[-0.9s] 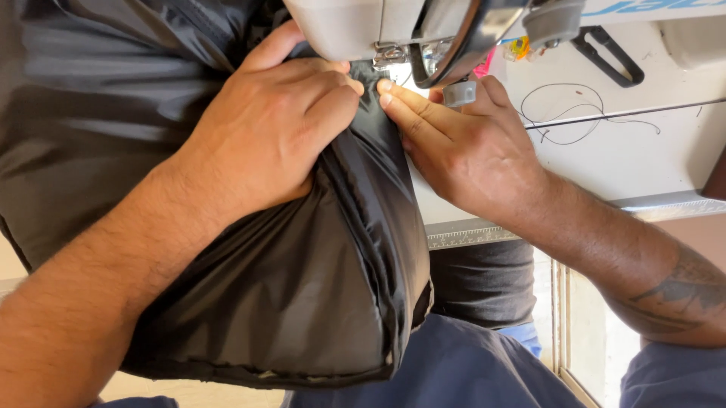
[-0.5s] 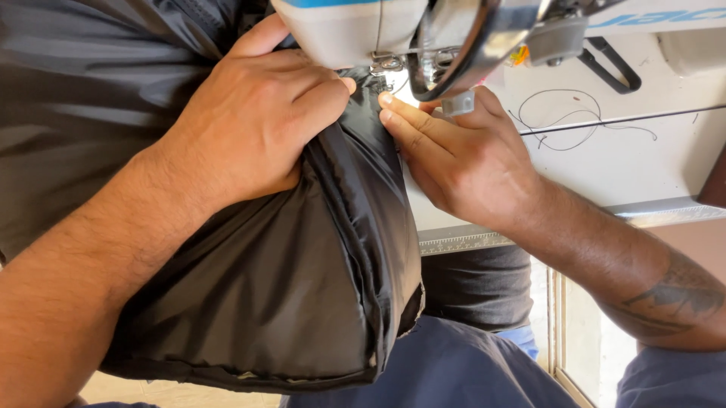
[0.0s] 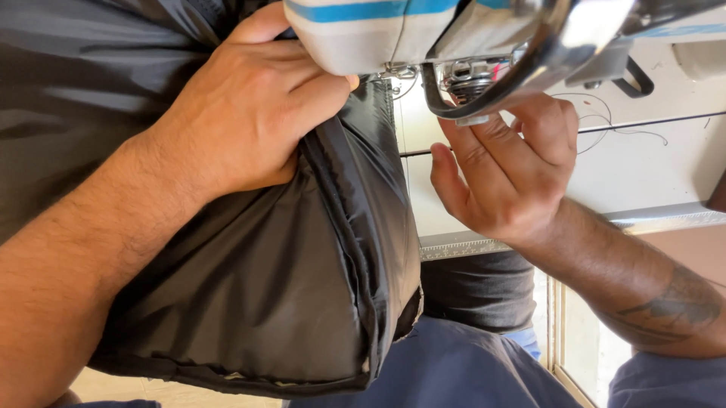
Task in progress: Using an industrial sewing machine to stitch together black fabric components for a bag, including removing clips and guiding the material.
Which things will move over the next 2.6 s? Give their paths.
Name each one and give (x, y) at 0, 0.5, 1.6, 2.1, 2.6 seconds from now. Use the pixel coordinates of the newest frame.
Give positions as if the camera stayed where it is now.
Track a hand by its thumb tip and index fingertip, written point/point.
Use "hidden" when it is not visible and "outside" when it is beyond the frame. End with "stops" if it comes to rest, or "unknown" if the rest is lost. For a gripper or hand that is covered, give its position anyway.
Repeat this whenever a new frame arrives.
black padded fabric bag: (204, 164) (201, 166) (180, 176) (153, 288) outside
left hand: (295, 103)/(320, 104) (293, 100)/(311, 106) (279, 111)/(335, 84) (243, 182)/(275, 163) (139, 371)/(155, 372)

